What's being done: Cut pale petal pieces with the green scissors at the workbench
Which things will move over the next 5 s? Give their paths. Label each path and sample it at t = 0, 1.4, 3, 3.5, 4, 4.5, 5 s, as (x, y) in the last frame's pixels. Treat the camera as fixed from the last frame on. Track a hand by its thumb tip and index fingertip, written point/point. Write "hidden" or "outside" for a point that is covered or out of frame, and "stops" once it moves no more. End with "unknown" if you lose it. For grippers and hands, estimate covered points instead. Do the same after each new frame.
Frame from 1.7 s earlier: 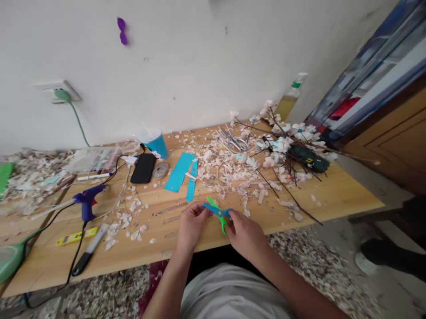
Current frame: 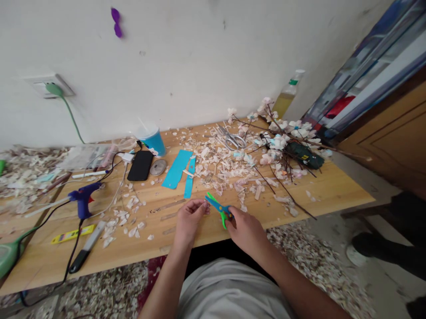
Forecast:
green and blue scissors: (220, 208) (241, 228) (205, 260) (227, 168) (221, 169) (212, 176) (219, 173)
pale petal piece: hidden hidden hidden (200, 168) (198, 169) (201, 172) (211, 173)
left hand: (208, 203)/(207, 202) (204, 211)/(202, 214) (199, 147)/(201, 149) (202, 167)/(197, 169) (201, 169)/(197, 169) (201, 170)/(198, 168) (210, 174)/(207, 170)
right hand: (228, 220)/(227, 217) (231, 245)/(229, 217) (208, 283)/(214, 277) (220, 176)/(221, 173) (212, 178)/(215, 172) (208, 184)/(210, 177) (213, 177)/(215, 175)

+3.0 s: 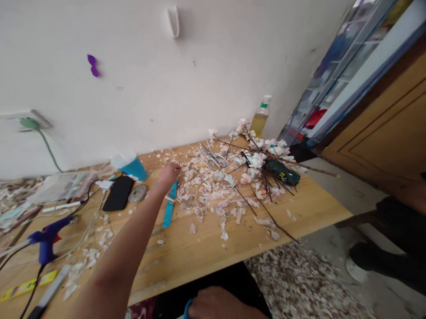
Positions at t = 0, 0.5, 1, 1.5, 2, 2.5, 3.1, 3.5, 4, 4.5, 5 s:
green and blue scissors: (188, 309) (205, 198) (201, 198) (193, 205) (199, 201) (201, 202) (186, 206) (186, 208) (187, 208) stops
pale petal piece: hidden (180, 198) (178, 199) (181, 202) (192, 202) (193, 203) (177, 198) (180, 200) (182, 197) stops
left hand: (182, 173)/(184, 174) (181, 196)/(178, 198) (179, 200)/(178, 198) (180, 201)/(178, 198) (190, 204)/(188, 198) (191, 205)/(191, 203) (173, 200)/(172, 196) (178, 201)/(177, 199) (178, 201)/(176, 196) (181, 202)/(178, 194) (182, 202)/(179, 196)
right hand: outside (198, 207)/(200, 203) (191, 209)/(195, 201) (188, 214)/(191, 206) (193, 207)/(196, 203) (194, 206)/(197, 202) (190, 219)/(191, 209) stops

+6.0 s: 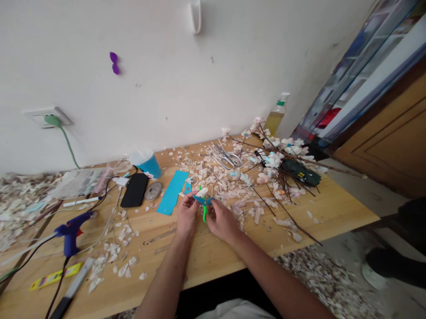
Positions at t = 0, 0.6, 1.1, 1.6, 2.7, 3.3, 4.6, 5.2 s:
pale petal piece: (202, 192) (202, 192) (202, 193) (200, 197) (202, 197) (198, 196) (204, 202) (207, 199)

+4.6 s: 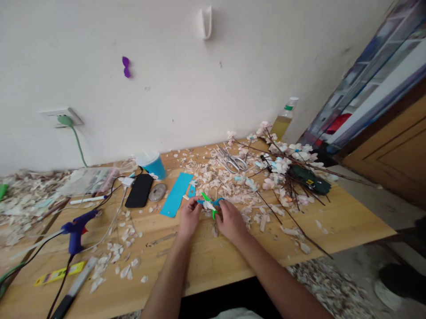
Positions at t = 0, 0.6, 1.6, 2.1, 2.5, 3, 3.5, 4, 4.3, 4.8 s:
pale petal piece: (208, 206) (212, 203) (203, 201) (201, 201) (203, 200) (200, 202) (200, 202) (201, 203) (201, 203) (201, 200)

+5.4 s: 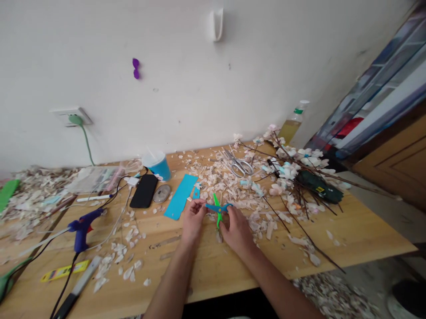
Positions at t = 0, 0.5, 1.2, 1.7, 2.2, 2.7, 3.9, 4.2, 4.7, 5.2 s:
right hand: (223, 220)/(223, 208) (223, 220)/(222, 209) (221, 223)/(221, 217) (221, 223)/(221, 217) (222, 221)/(221, 218) (222, 221)/(221, 214) stops

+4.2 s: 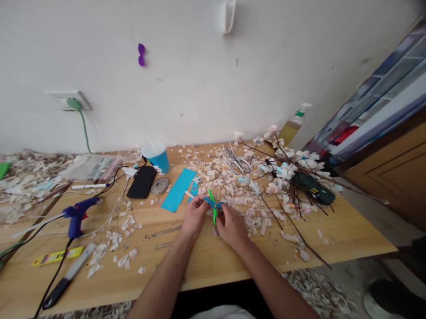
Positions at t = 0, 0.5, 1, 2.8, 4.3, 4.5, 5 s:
green and blue scissors: (214, 205) (213, 206) (213, 205) (237, 293) (216, 203) (217, 199) (222, 198)
pale petal piece: hidden hidden hidden (205, 172) (210, 202) (210, 197) (213, 200)
left hand: (210, 201)/(209, 199) (210, 200)/(209, 200) (212, 201)/(209, 200) (205, 174)/(206, 174) (211, 201)/(209, 197) stops
right hand: (218, 217)/(218, 211) (219, 217)/(218, 211) (218, 219)/(218, 208) (232, 290)/(227, 282) (216, 205)/(213, 200) (213, 203)/(212, 201) (215, 201)/(215, 199)

